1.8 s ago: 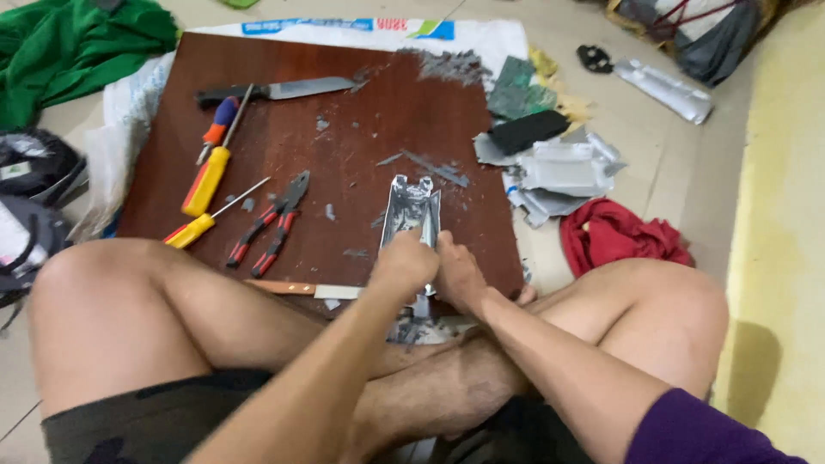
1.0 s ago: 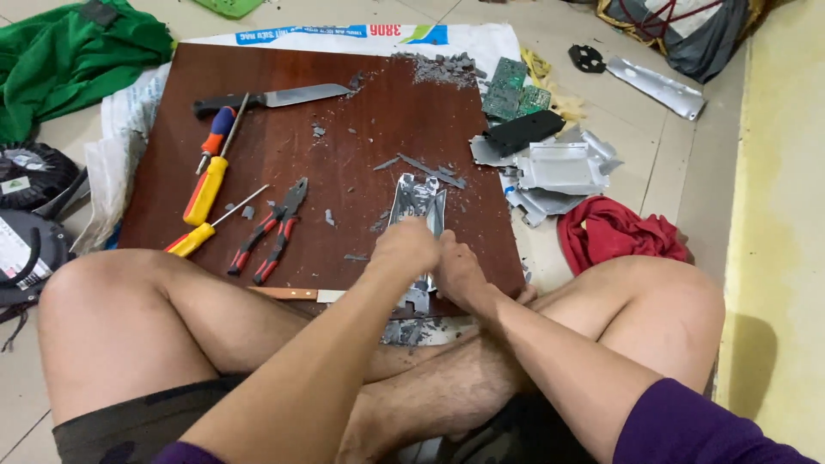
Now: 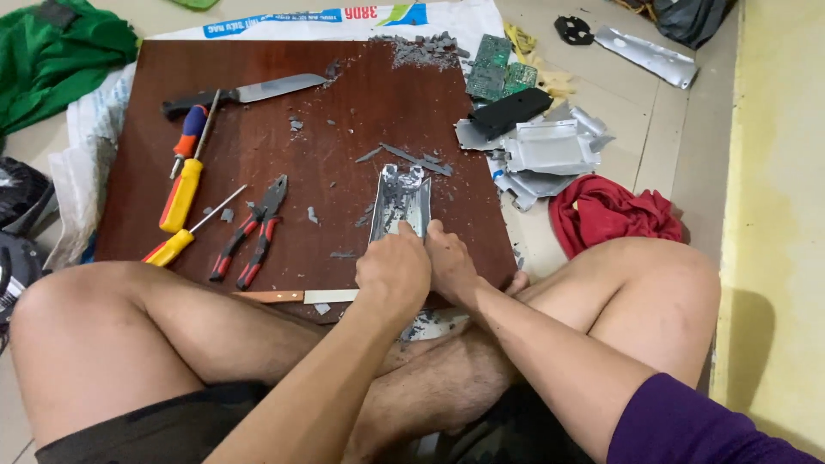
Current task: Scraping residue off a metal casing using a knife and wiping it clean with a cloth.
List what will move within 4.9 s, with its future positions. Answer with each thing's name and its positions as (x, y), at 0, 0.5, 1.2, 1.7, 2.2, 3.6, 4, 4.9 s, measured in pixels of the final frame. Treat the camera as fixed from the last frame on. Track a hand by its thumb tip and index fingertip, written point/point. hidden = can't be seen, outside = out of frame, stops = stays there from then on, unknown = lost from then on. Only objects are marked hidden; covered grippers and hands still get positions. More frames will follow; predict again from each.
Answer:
silver metal casing: (401, 217) (405, 216) (399, 219) (443, 208) (424, 163) (257, 201) (235, 203) (229, 206)
blue-handled flathead screwdriver: (396, 217) (405, 214) (395, 223) (318, 235) (308, 246) hidden hidden hidden
red cloth: (612, 214) (612, 214) (612, 214) (612, 214) (612, 214) (581, 222) (585, 203) (422, 146)
left hand: (412, 244)/(400, 239) (414, 245)/(401, 233) (412, 240)/(395, 244) (311, 274)/(312, 245) (310, 277)/(306, 255) (258, 199)/(248, 209) (214, 209)/(224, 210) (204, 195)/(205, 224)
right hand: (420, 244)/(429, 245) (427, 246)/(435, 242) (420, 240)/(430, 245) (467, 217)/(480, 183) (471, 187)/(462, 172) (545, 209)/(579, 194) (619, 151)/(628, 161) (395, 83)/(396, 68)

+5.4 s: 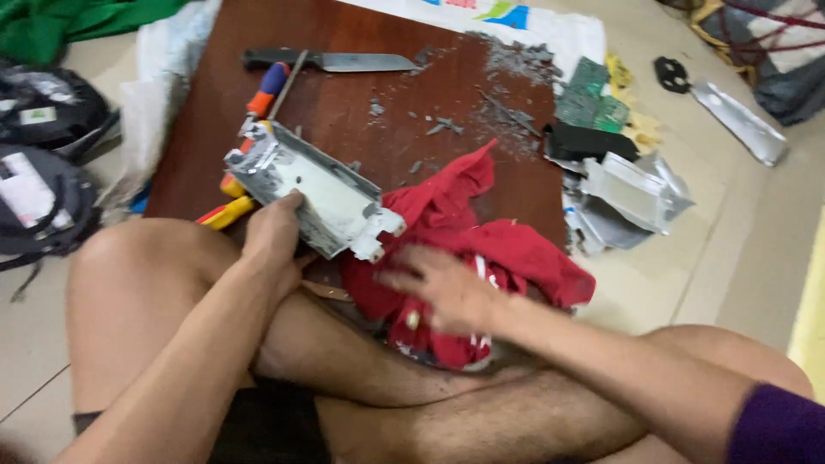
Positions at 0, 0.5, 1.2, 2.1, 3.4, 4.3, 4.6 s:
silver metal casing: (313, 193) (313, 199) (305, 205) (338, 206) (497, 241) (514, 246) (509, 244)
blue-handled flathead screwdriver: hidden hidden hidden hidden (392, 221) (377, 203) (450, 256)
red cloth: (464, 251) (500, 135) (428, 165) (692, 137) (715, 287) stops
left hand: (299, 183)/(291, 200) (300, 196)/(297, 212) (295, 196)/(287, 219) (341, 211)/(328, 224) (388, 314)/(383, 289) (360, 244)/(351, 230) (436, 292)/(422, 278)
right hand: (413, 310)/(387, 271) (461, 118)/(497, 107) (363, 154)/(351, 128) (748, 119)/(738, 92) (526, 261)/(533, 253) (513, 286)/(539, 266) (520, 280)/(538, 260)

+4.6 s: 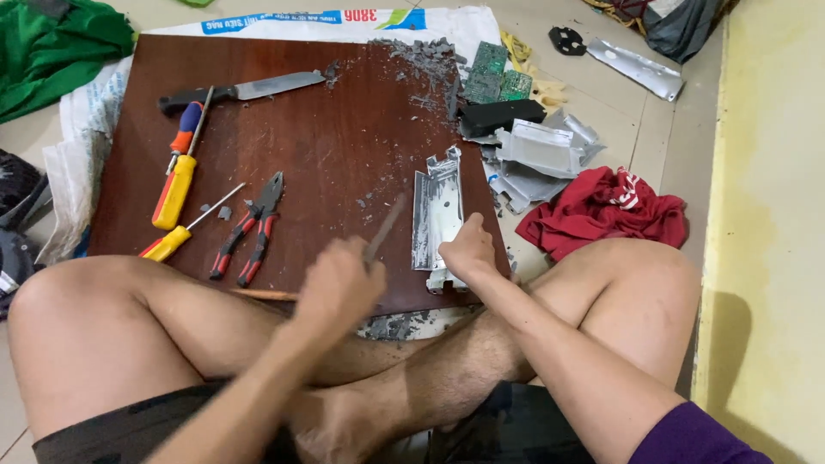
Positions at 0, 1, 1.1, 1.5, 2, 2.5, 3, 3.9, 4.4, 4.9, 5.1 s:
silver metal casing: (440, 218) (444, 215) (445, 208) (445, 207) (440, 207) (436, 225) (433, 231) (421, 232) (417, 232) (411, 227) (408, 230)
blue-handled flathead screwdriver: (380, 236) (438, 217) (435, 204) (441, 207) (437, 209) (406, 258) (406, 269) (393, 270) (396, 237) (393, 236) (387, 263)
left hand: (373, 270)/(359, 262) (426, 257)/(427, 230) (425, 245)/(424, 227) (434, 249)/(434, 248) (431, 249)/(432, 239) (402, 313)/(399, 290) (411, 326)/(404, 295) (399, 330)/(385, 294) (404, 304)/(387, 264) (398, 289)/(386, 257) (396, 318)/(381, 281)
right hand: (454, 248)/(470, 229) (447, 251)/(467, 211) (446, 251)/(466, 212) (443, 249)/(465, 215) (440, 251)/(462, 219) (445, 258)/(464, 224) (444, 237)/(466, 233) (429, 241)/(449, 214) (428, 248)/(446, 206) stops

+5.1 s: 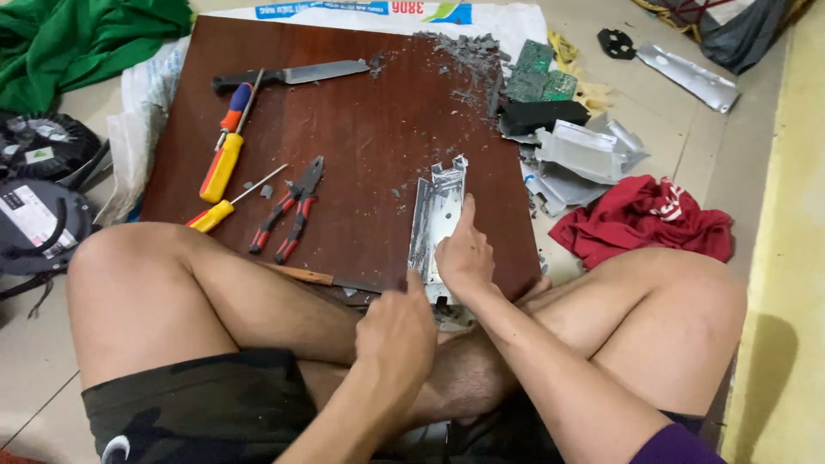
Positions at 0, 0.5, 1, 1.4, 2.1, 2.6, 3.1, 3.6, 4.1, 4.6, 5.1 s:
silver metal casing: (437, 226) (438, 222) (443, 225) (450, 224) (454, 223) (449, 223) (454, 222) (453, 219) (452, 220) (455, 220) (458, 224)
blue-handled flathead screwdriver: (415, 256) (420, 229) (428, 266) (434, 267) (434, 277) (421, 297) (428, 306) (427, 301) (435, 289) (429, 297) (435, 294)
left hand: (420, 310)/(408, 274) (407, 279)/(408, 245) (428, 333)/(416, 281) (435, 329)/(426, 283) (420, 326)/(424, 280) (398, 361)/(409, 308) (416, 358)/(415, 324) (415, 352)/(415, 321) (434, 324)/(429, 303) (432, 332)/(425, 308) (436, 324)/(429, 300)
right hand: (454, 241)/(472, 200) (455, 242)/(470, 200) (458, 243)/(478, 196) (464, 236)/(483, 197) (468, 238)/(486, 196) (468, 236)/(484, 192) (471, 233)/(488, 190) (474, 232)/(488, 190) (472, 230)/(489, 191) (474, 233)/(491, 192) (473, 237)/(491, 197)

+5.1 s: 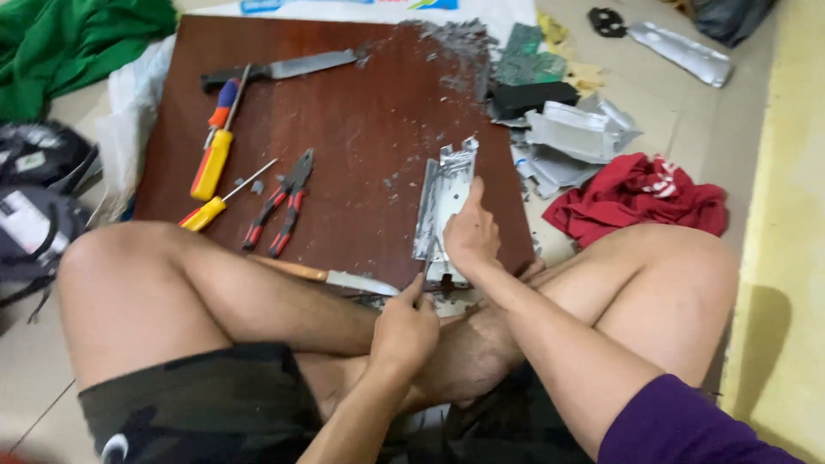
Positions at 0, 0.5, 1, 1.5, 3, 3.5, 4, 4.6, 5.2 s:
blue-handled flathead screwdriver: (424, 277) (423, 279) (415, 294) (395, 279) (420, 247) (414, 255) (416, 269) (309, 172) (294, 187)
small wooden-handled knife: (327, 276) (327, 276) (327, 276) (327, 276) (327, 276) (327, 276) (327, 276) (327, 276) (341, 261)
left hand: (425, 306)/(419, 283) (426, 305)/(420, 279) (409, 328)/(405, 299) (382, 329)/(386, 293) (403, 301)/(407, 261) (393, 312)/(401, 266) (393, 315)/(401, 268) (301, 216)/(308, 197) (341, 249)/(344, 238)
right hand: (462, 219)/(479, 178) (462, 219)/(481, 179) (464, 221)/(487, 180) (461, 242)/(466, 232) (454, 251)/(466, 226) (457, 251)/(466, 226) (459, 250)/(471, 222) (479, 238)/(496, 213) (460, 246)/(479, 216)

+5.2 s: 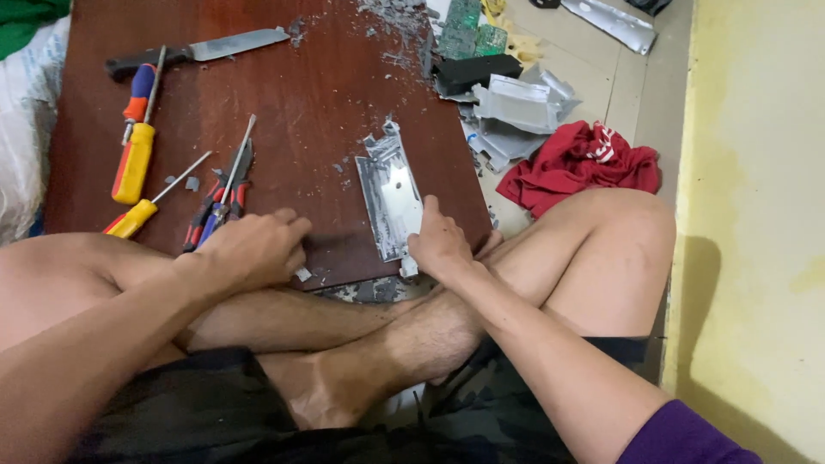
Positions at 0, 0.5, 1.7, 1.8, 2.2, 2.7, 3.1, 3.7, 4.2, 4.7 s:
silver metal casing: (389, 197) (387, 199) (382, 200) (380, 201) (377, 199) (383, 203) (377, 203) stops
small wooden-handled knife: (296, 262) (305, 251) (301, 243) (305, 253) (301, 241) (310, 239) (302, 245) (299, 242) (302, 246) (294, 245)
left hand: (294, 250)/(296, 237) (348, 238)/(321, 246) (343, 238)/(325, 251) (352, 243)/(328, 256) (342, 240)/(326, 253) (345, 234)/(329, 241) (342, 238)/(326, 252) (361, 239)/(326, 250) (345, 237)/(318, 248) (346, 234)/(315, 244)
right hand: (420, 235)/(436, 203) (415, 242)/(432, 205) (412, 241)/(428, 205) (413, 239)/(428, 204) (411, 220)/(431, 205) (416, 194)/(422, 219) (411, 243)/(420, 205) (412, 240)/(422, 206) (409, 242)/(419, 208) (412, 242)/(417, 213)

